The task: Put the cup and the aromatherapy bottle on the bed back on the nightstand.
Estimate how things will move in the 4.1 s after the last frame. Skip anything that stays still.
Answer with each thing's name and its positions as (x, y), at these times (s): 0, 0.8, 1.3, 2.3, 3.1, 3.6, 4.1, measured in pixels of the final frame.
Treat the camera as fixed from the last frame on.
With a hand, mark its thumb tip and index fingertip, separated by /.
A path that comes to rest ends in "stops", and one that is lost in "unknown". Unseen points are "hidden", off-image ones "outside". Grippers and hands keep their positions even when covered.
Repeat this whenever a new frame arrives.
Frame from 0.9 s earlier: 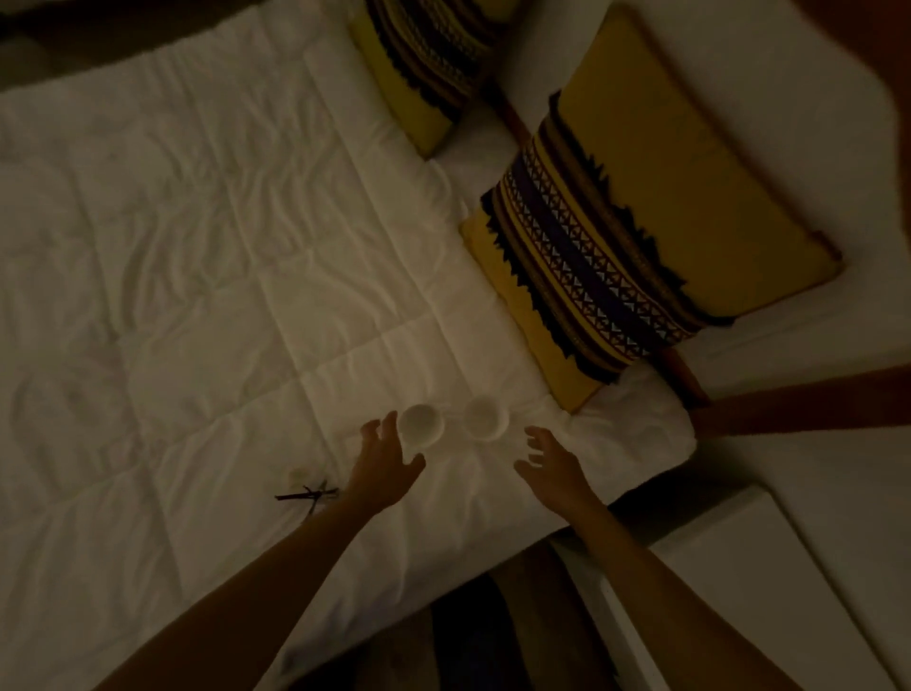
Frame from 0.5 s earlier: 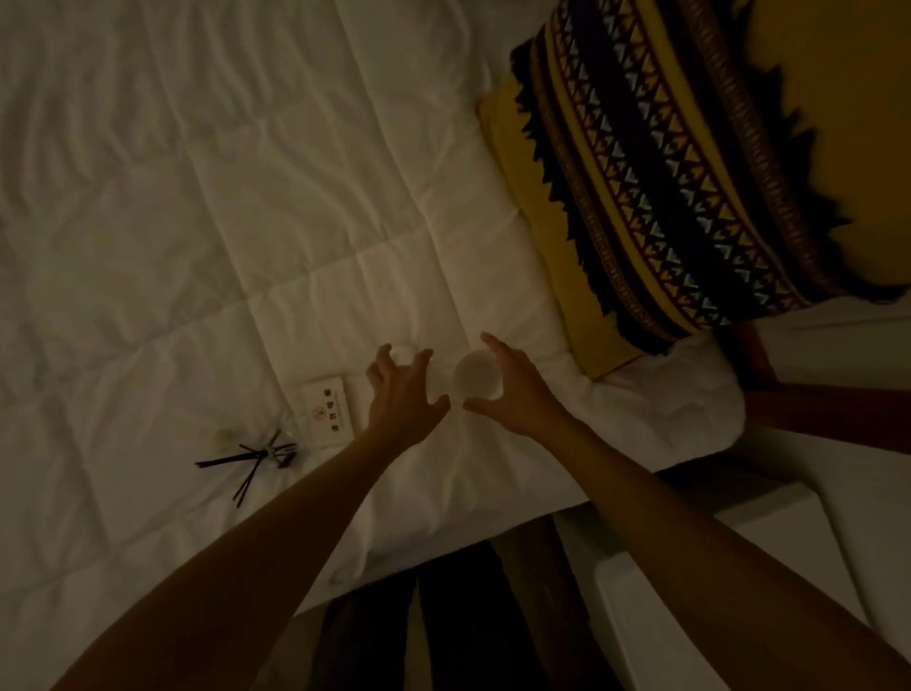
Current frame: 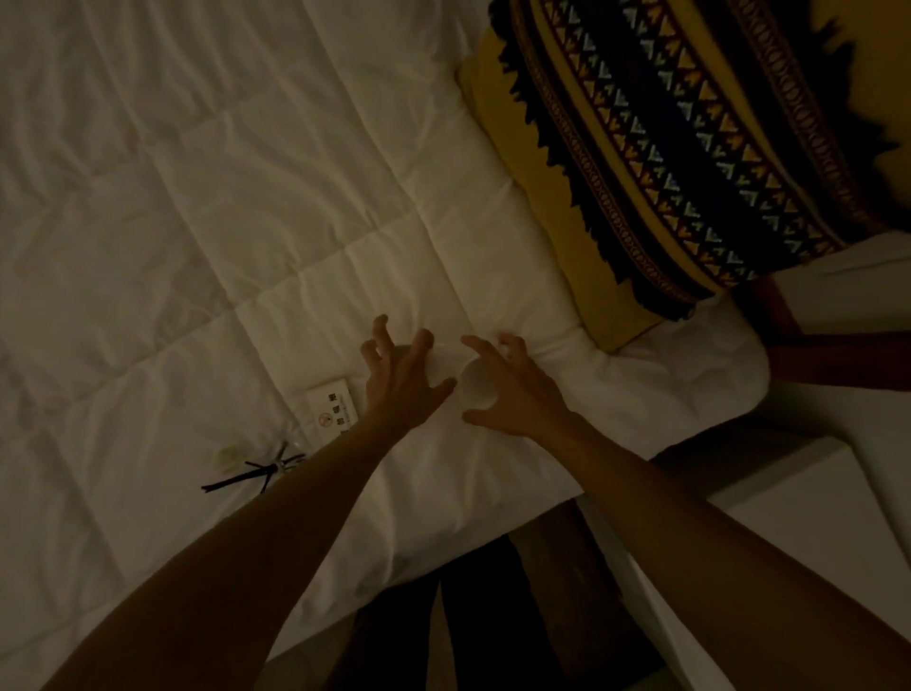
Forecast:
white cup: (407, 372) (596, 423) (806, 510) (863, 523) (875, 516) stops
white cup: (483, 382) (721, 522) (888, 603) (897, 582) (907, 576) stops
left hand: (455, 388)/(428, 344) (577, 465)/(637, 412) (791, 535)/(849, 522) (832, 522)/outside (637, 471)/(723, 386) (325, 397)/(286, 309) (192, 484)/(176, 432)
right hand: (462, 417)/(466, 340) (710, 480)/(703, 492) (898, 564)/(867, 563) outside/(887, 565) (838, 454)/(864, 447) (455, 399)/(493, 345) (314, 445)/(342, 384)

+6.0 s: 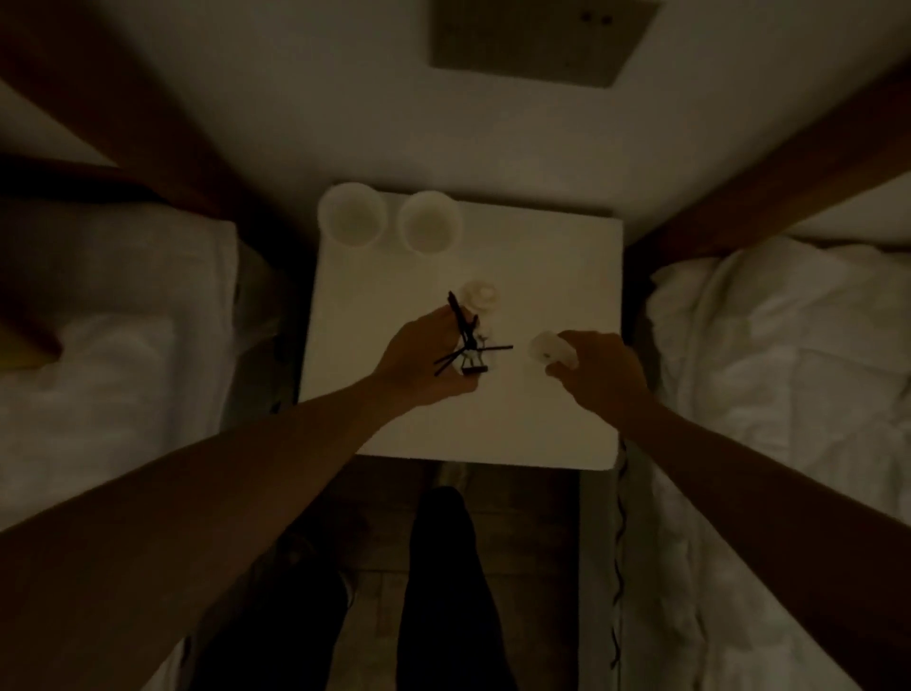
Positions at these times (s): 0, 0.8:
aromatherapy bottle with black reeds and flower: (470, 353) (523, 250)
small white no-smoking sign: (552, 350) (561, 251)
left hand: (471, 368)/(464, 329) (515, 273)/(520, 236)
right hand: (549, 365)/(553, 343) (571, 252)/(563, 228)

